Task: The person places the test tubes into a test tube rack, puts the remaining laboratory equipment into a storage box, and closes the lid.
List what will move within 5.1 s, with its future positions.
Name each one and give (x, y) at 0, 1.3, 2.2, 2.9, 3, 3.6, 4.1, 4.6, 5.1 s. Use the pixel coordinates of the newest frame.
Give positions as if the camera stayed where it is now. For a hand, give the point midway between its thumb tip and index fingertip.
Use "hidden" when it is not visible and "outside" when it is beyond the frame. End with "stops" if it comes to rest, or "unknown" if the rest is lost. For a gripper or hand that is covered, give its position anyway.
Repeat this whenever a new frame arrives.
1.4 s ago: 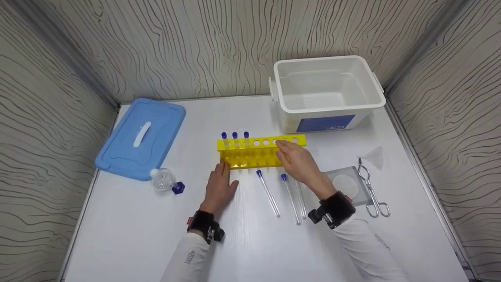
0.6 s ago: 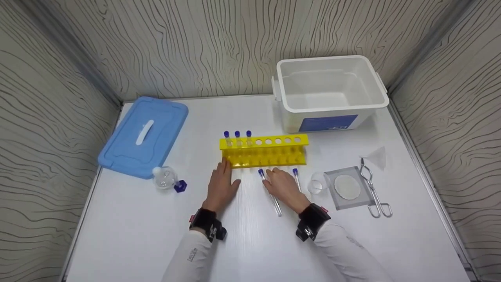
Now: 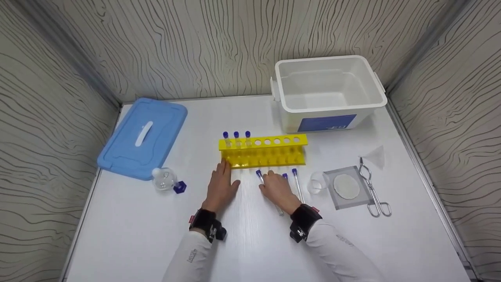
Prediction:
test tube with blue cap: (266, 188) (266, 166) (268, 141) (262, 133) (261, 134) (260, 141) (258, 143) stops
right hand: (269, 191) (270, 172) (274, 141) (269, 136) (267, 137) (266, 144) (265, 146) (271, 146) (275, 154)

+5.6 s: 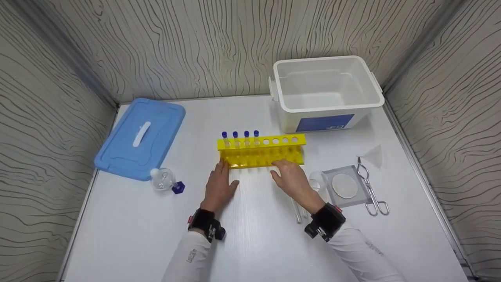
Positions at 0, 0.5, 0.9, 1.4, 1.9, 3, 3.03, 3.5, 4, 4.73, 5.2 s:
test tube with blue cap: (294, 205) (294, 205) (293, 199) (292, 198) (289, 194) (280, 163) (280, 161) (278, 142) (272, 129) (269, 132) (267, 138)
right hand: (278, 175) (286, 183) (289, 186) (289, 188) (285, 182) (280, 148) (280, 147) (282, 131) (280, 122) (277, 128) (275, 135)

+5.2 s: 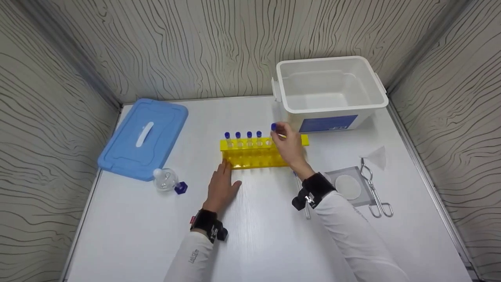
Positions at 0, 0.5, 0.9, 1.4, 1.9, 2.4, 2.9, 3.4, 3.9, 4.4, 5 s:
test tube with blue cap: (307, 211) (307, 211) (307, 211) (307, 211) (307, 211) (307, 211) (304, 203) (302, 196) (300, 190) (294, 186) (294, 178)
right hand: (278, 136) (277, 141) (278, 143) (285, 151) (287, 165) (291, 175) (293, 180) (295, 180) (295, 183) (292, 182) (287, 170)

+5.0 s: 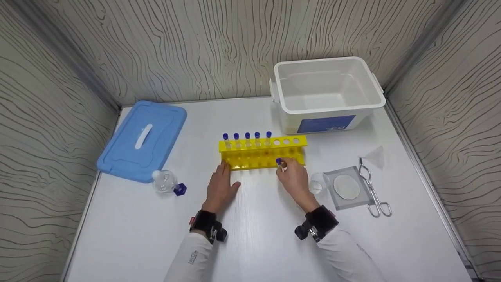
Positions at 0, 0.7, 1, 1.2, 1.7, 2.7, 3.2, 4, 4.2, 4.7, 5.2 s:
test tube with blue cap: (286, 177) (284, 164) (284, 155) (287, 145) (283, 136) (278, 141) stops
right hand: (286, 171) (286, 154) (290, 145) (293, 139) (292, 132) (287, 139) (285, 141) (286, 142) (289, 144) (293, 153) (295, 155)

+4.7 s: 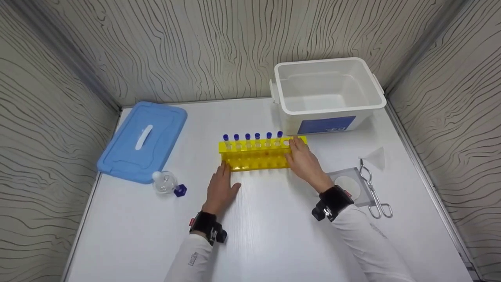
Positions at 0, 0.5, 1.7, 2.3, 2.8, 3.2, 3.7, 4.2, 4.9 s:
test tube with blue cap: (258, 146) (258, 146) (280, 143) (296, 142) (306, 142) (307, 142) (308, 142) (313, 141) (322, 138)
test tube with blue cap: (268, 146) (268, 146) (290, 144) (305, 142) (316, 142) (317, 141) (317, 142) (323, 140) (332, 138)
test tube with blue cap: (277, 145) (277, 145) (299, 142) (314, 141) (325, 141) (325, 140) (325, 140) (331, 139) (340, 137)
yellow test tube rack: (263, 154) (263, 154) (284, 152) (299, 151) (308, 150) (309, 150) (310, 150) (315, 148) (324, 146)
left hand: (240, 179) (240, 179) (259, 176) (273, 176) (282, 175) (274, 167) (279, 162) (284, 160) (292, 151)
right hand: (294, 154) (296, 156) (318, 153) (334, 152) (344, 150) (340, 149) (339, 151) (345, 150) (354, 149)

